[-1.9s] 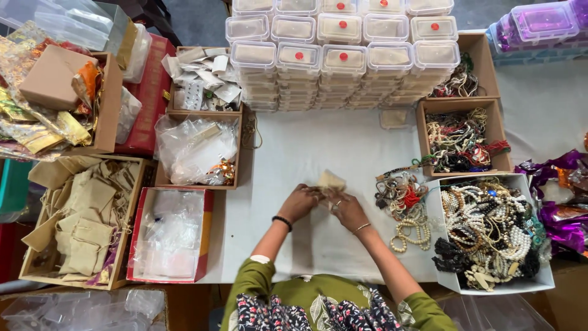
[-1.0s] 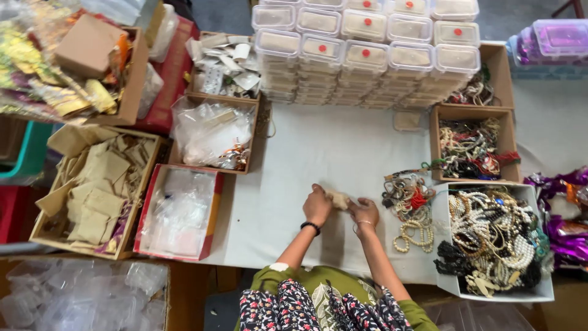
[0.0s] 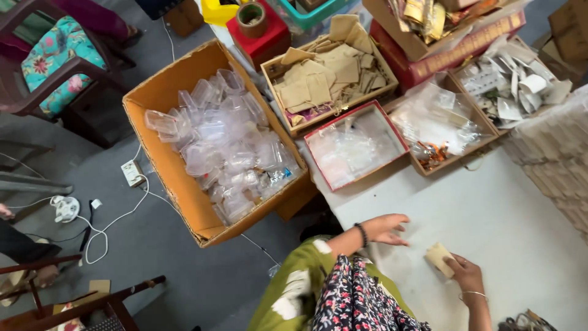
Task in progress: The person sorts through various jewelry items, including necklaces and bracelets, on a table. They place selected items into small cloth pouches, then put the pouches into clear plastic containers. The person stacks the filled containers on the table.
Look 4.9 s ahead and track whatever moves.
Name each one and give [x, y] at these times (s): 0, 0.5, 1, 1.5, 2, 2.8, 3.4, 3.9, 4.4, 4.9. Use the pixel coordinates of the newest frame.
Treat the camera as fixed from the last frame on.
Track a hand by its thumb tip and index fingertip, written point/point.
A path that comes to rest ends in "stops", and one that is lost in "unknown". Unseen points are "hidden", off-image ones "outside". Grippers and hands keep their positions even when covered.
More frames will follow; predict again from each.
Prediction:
beige cloth pouch: [440, 258] [445, 249] [435, 257] [424, 265] [435, 270] [461, 274] [464, 276] [467, 275] [471, 276] [462, 275]
clear plastic container: hidden hidden hidden [239, 167] [455, 208] [474, 276] [467, 275] [467, 275] [471, 276] [462, 276]
left hand: [407, 221]/[407, 222] [274, 191]/[277, 184] [273, 192]/[272, 184] [243, 176]/[237, 177] [412, 222]/[415, 214] [429, 270]/[459, 246] [425, 265]/[446, 254] [427, 265]/[444, 241] [430, 273]/[447, 254] [423, 266]/[442, 253]
right hand: [445, 258]/[444, 254] [460, 241]/[452, 243] unknown

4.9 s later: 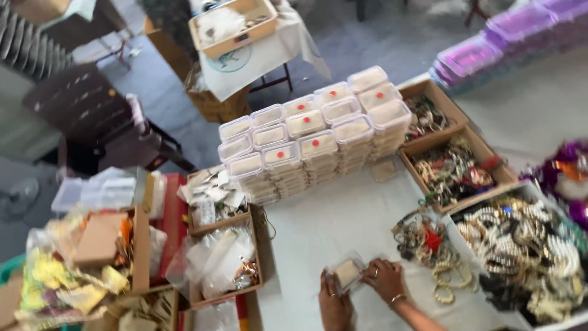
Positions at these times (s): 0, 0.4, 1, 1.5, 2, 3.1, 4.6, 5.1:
beige cloth pouch: [346, 273] [354, 229] [374, 167] [379, 167] stops
clear plastic container: [346, 273] [354, 229] [374, 167] [379, 169] stops
bunch of cream bead necklaces: hidden hidden [428, 168] [428, 168] [431, 181] [452, 148] [393, 161] [383, 160]
left hand: [346, 291]/[334, 272] [335, 284]/[319, 270] [337, 286]/[325, 272] [333, 293]/[320, 278] [334, 289]/[324, 279] [341, 283]/[329, 270] [315, 239]/[328, 234] [322, 225]/[334, 226]
right hand: [360, 278]/[362, 273] [370, 231]/[369, 226] [379, 196]/[380, 169] [403, 172]/[393, 158] [453, 175]/[451, 172] [467, 126]/[471, 114] [410, 134]/[392, 130] [365, 173]/[345, 166]

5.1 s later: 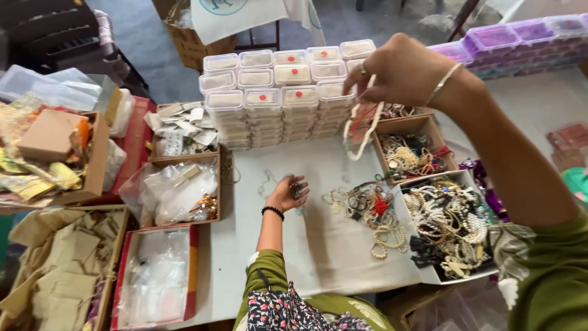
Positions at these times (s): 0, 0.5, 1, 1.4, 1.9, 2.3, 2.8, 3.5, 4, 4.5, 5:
bunch of cream bead necklaces: [362, 127] [406, 156] stops
teal bead strand: hidden [292, 185] [292, 185] [292, 185] [299, 165] [292, 151] stops
red cord necklace: hidden hidden hidden hidden hidden hidden [331, 194] [252, 211] stops
pale pink bead strand: hidden hidden hidden hidden hidden [335, 192] [338, 153] [328, 154] stops
dark green bead necklace: hidden hidden hidden hidden hidden hidden [338, 188] [321, 178] [328, 183] stops
cream bead necklace with pendant: hidden hidden hidden hidden hidden [341, 207] [341, 207] [341, 207] [340, 216] [339, 210] [325, 199]
left hand: [292, 174]/[303, 178] [285, 176]/[289, 166] [313, 176]/[319, 161] [310, 247]/[323, 228] [287, 202]/[286, 198] [290, 201]/[278, 189] [327, 197]/[327, 196] [286, 220]/[269, 223] [331, 235]/[330, 217] [331, 236]/[334, 225] [324, 190]/[325, 183]
right hand: [361, 98]/[344, 88] [400, 77]/[385, 67] [331, 185]/[323, 173] [316, 192]/[313, 184] [298, 158]/[300, 157] [333, 182]/[333, 182] [348, 139]/[344, 142] [337, 192]/[341, 192] [332, 201]/[333, 200] [338, 164]/[338, 165] [329, 215]/[330, 210]

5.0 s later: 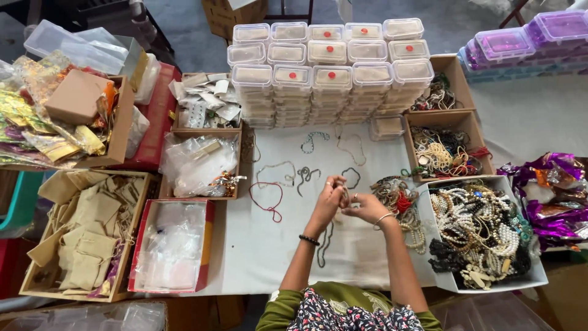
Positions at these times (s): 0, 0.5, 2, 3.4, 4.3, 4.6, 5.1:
cream bead necklace with pendant: [342, 196] [336, 196] [327, 208] [359, 189] [340, 204] [295, 208] [337, 208]
beige cloth pouch: hidden hidden hidden hidden [125, 224] [260, 193] [298, 187]
left hand: [342, 186]/[344, 180] [326, 175]/[343, 170] [316, 189]/[336, 202] [114, 227]/[112, 233] [129, 221]/[131, 218] [262, 203]/[263, 199] [316, 196]/[316, 193]
right hand: [344, 212]/[345, 207] [340, 202]/[345, 198] [323, 194]/[322, 187] [367, 180]/[356, 170] [350, 195]/[335, 190] [302, 192]/[285, 192] [345, 194]/[327, 197]

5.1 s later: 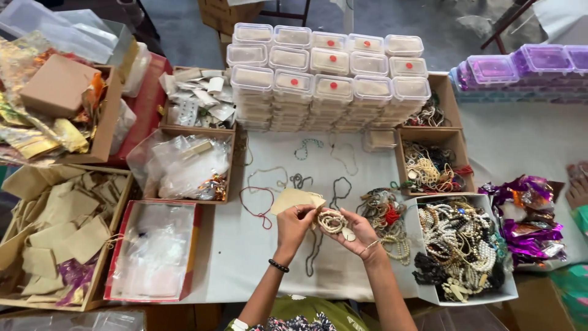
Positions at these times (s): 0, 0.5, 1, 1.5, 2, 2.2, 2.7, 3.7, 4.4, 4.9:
beige cloth pouch: [296, 200] [312, 209] [315, 212] [306, 217] [293, 201] [295, 218] [292, 214] [292, 218] [289, 232] [291, 236]
left hand: [314, 210]/[314, 207] [323, 215]/[322, 213] [312, 215]/[311, 213] [304, 219]/[300, 207] [281, 212]/[282, 204] [278, 239]/[280, 234] [284, 232]/[285, 232] [282, 230]/[284, 224] [282, 248]/[282, 242] [277, 232]/[273, 232]
right hand: [342, 209]/[323, 211] [347, 205]/[323, 214] [340, 208]/[318, 213] [317, 219]/[314, 216] [312, 203]/[311, 198] [310, 233]/[310, 231] [297, 234]/[298, 234] [300, 231]/[301, 229] [303, 242]/[300, 238] [298, 230]/[301, 230]

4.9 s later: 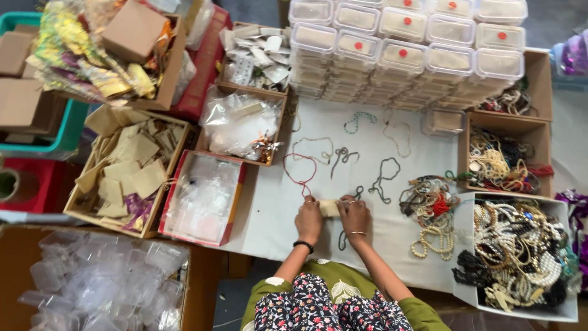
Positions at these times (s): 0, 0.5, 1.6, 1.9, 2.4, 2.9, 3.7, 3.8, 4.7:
beige cloth pouch: [330, 208] [335, 212] [348, 188] [345, 195] [354, 200] [344, 198] [389, 217] [387, 218] [386, 205]
clear plastic container: hidden hidden hidden hidden [170, 303] [106, 268] [340, 193] stops
left hand: [317, 201]/[312, 200] [321, 202]/[311, 196] [193, 304]/[206, 302] [187, 316]/[185, 303] [164, 306]/[166, 307] [135, 269]/[94, 276] [347, 206]/[341, 200] [344, 202]/[337, 198] [336, 207]/[334, 184]
right hand: [338, 203]/[341, 203] [336, 220]/[327, 210] [350, 182]/[348, 181] [344, 183]/[344, 183] [361, 199]/[363, 200] [348, 200]/[348, 196] [390, 225]/[391, 225] [387, 224]/[387, 224] [383, 212]/[381, 211]

